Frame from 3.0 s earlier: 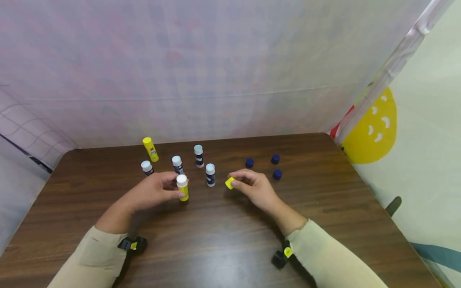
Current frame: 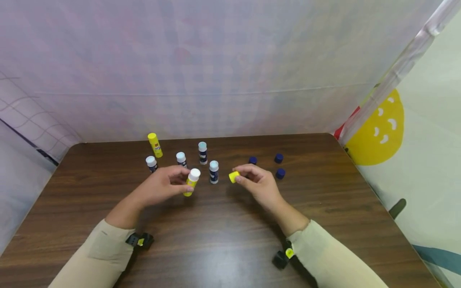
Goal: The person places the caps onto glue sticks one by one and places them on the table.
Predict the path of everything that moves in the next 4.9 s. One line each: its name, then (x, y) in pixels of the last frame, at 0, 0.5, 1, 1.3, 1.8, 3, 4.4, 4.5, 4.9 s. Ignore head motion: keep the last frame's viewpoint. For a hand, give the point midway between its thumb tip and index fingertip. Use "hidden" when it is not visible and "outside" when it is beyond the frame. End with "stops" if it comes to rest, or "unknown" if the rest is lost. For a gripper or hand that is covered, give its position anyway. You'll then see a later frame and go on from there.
yellow glue stick: (192, 183) (193, 183) (195, 185) (196, 185) (196, 185) (200, 187) (205, 192) stops
yellow cap: (234, 177) (233, 177) (233, 177) (232, 177) (231, 178) (229, 180) (224, 184) stops
left hand: (201, 182) (203, 183) (205, 184) (205, 184) (206, 185) (211, 187) (217, 192) stops
right hand: (241, 174) (241, 174) (241, 175) (241, 175) (240, 176) (238, 178) (233, 185) stops

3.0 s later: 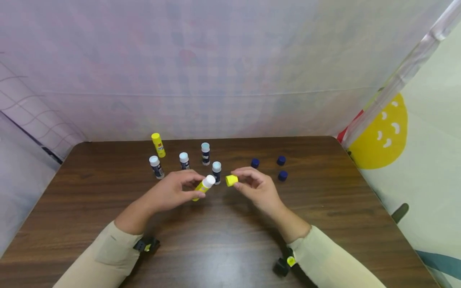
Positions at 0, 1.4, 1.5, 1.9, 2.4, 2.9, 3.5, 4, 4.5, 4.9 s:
yellow glue stick: (202, 188) (207, 193) (207, 193) (207, 193) (207, 193) (207, 191) (207, 193) stops
yellow cap: (231, 181) (226, 185) (226, 185) (226, 186) (226, 186) (225, 186) (224, 189) stops
left hand: (214, 188) (220, 193) (220, 193) (220, 192) (219, 193) (219, 190) (220, 192) stops
right hand: (240, 179) (236, 186) (235, 186) (235, 186) stops

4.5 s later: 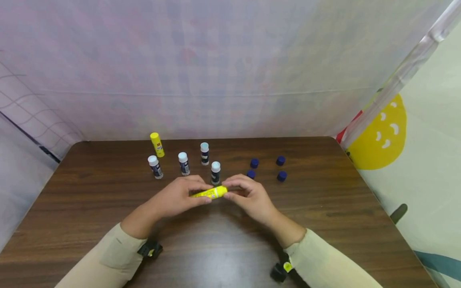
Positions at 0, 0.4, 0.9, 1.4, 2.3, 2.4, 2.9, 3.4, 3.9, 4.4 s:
yellow glue stick: (207, 194) (208, 195) (210, 195) (210, 195) (212, 193) (211, 193) (210, 191) (207, 184) (200, 174) (186, 157)
yellow cap: (222, 190) (221, 192) (222, 192) (223, 192) (224, 189) (224, 189) (224, 186) (221, 178) (212, 166) (192, 147)
left hand: (220, 194) (221, 194) (221, 194) (221, 194) (223, 193) (223, 193) (222, 191) (219, 184) (211, 174) (196, 155)
right hand: (230, 189) (230, 190) (230, 190) (230, 190) (231, 188) (232, 188) (234, 185) (237, 182) (239, 180) (241, 179)

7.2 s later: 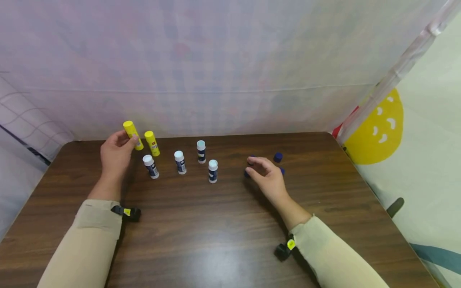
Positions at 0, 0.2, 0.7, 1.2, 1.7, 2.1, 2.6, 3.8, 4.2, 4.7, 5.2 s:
yellow glue stick: (134, 137) (134, 137) (138, 140) (142, 143) stops
yellow cap: (129, 126) (128, 126) (133, 130) (137, 133) (138, 135) stops
left hand: (142, 133) (141, 133) (145, 138) (149, 141) (150, 142) (151, 143) (152, 143) (151, 143) (150, 144) (144, 145) (140, 144)

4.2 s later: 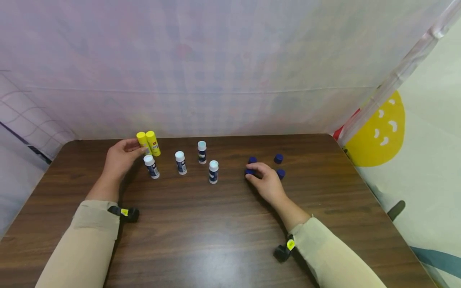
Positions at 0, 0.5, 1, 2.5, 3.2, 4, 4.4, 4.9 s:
left hand: (151, 144) (144, 145) (141, 144) (163, 160) (164, 165) (164, 166) (164, 165) (167, 163)

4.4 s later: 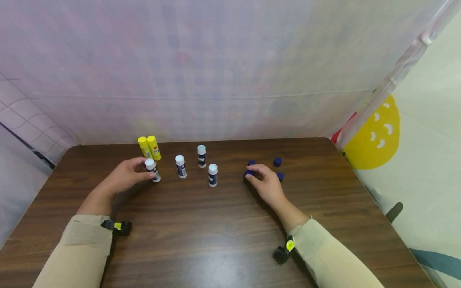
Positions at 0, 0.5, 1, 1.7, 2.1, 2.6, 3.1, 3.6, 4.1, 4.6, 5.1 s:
navy and white glue stick: (153, 170) (155, 168) (158, 169) (167, 169) (175, 172) (183, 177) (192, 183) (196, 188) stops
navy blue cap: (248, 173) (248, 172) (243, 171) (229, 167) (223, 167) (219, 170) (215, 175) (211, 178) stops
left hand: (165, 169) (167, 166) (170, 167) (178, 167) (185, 170) (192, 176) (202, 182) (206, 187) (209, 189) stops
right hand: (253, 171) (252, 170) (247, 168) (235, 163) (230, 165) (226, 170) (223, 173) (220, 177) (218, 178) stops

